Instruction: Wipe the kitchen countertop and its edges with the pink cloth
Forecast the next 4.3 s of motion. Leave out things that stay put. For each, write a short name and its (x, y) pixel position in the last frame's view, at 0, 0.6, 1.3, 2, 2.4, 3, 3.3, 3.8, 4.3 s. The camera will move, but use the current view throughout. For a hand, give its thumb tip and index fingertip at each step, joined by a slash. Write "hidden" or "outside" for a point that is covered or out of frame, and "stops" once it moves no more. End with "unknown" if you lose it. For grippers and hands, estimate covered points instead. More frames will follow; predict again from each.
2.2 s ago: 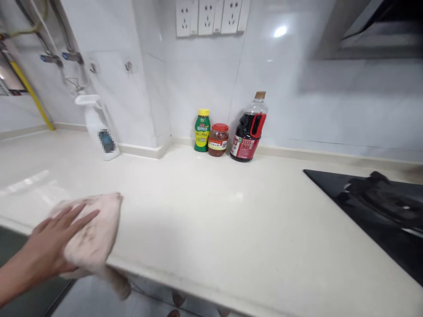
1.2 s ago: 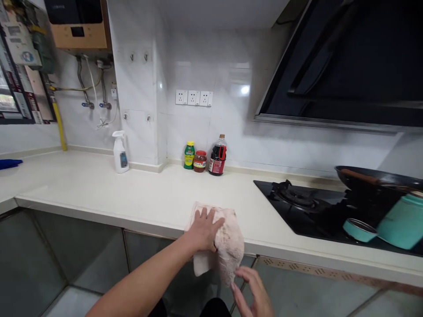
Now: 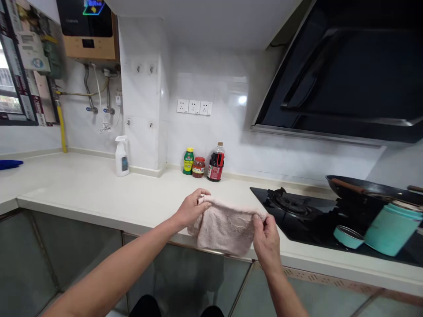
pink cloth: (226, 227) (207, 241) (179, 229) (126, 218) (192, 234) (253, 240) (242, 221) (302, 229) (275, 237)
left hand: (209, 206)/(211, 198) (204, 230)/(205, 213) (156, 218)/(157, 214) (135, 199)/(138, 200) (166, 211)/(167, 212) (184, 219)/(183, 215) stops
right hand: (257, 216)/(256, 218) (215, 236)/(214, 222) (185, 247)/(178, 221) (123, 225)/(123, 208) (201, 252)/(193, 228) (248, 247)/(252, 228) (242, 212)/(241, 214) (294, 212)/(299, 216) (264, 233)/(264, 226)

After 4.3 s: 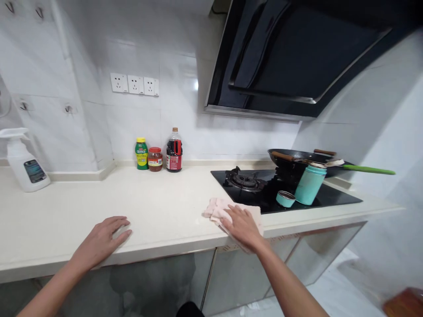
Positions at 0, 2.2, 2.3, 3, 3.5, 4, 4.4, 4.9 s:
pink cloth: (233, 220) hidden hidden (204, 253) (220, 255) (287, 244) (222, 254) (103, 311)

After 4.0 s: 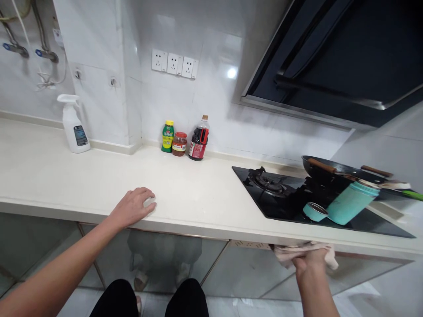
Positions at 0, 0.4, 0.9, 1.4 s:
pink cloth: (305, 254) (235, 244) (130, 260) hidden
right hand: (325, 240)/(308, 228) (247, 232)/(246, 228) (149, 236)/(145, 231) unknown

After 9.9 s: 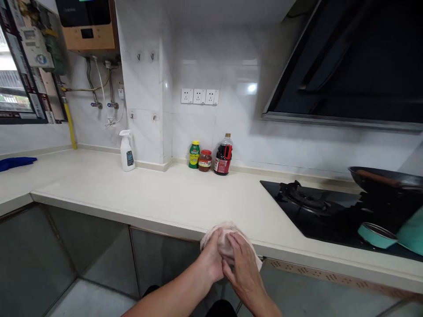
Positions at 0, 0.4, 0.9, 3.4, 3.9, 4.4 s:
pink cloth: (229, 244) (222, 242) (264, 249) hidden (187, 254) (254, 287)
left hand: (223, 229)/(234, 235) (197, 244)/(199, 248) (177, 210)/(177, 207) (180, 209)/(179, 210) stops
right hand: (227, 258)/(227, 236) (208, 244)/(214, 225) (248, 253)/(255, 236) unknown

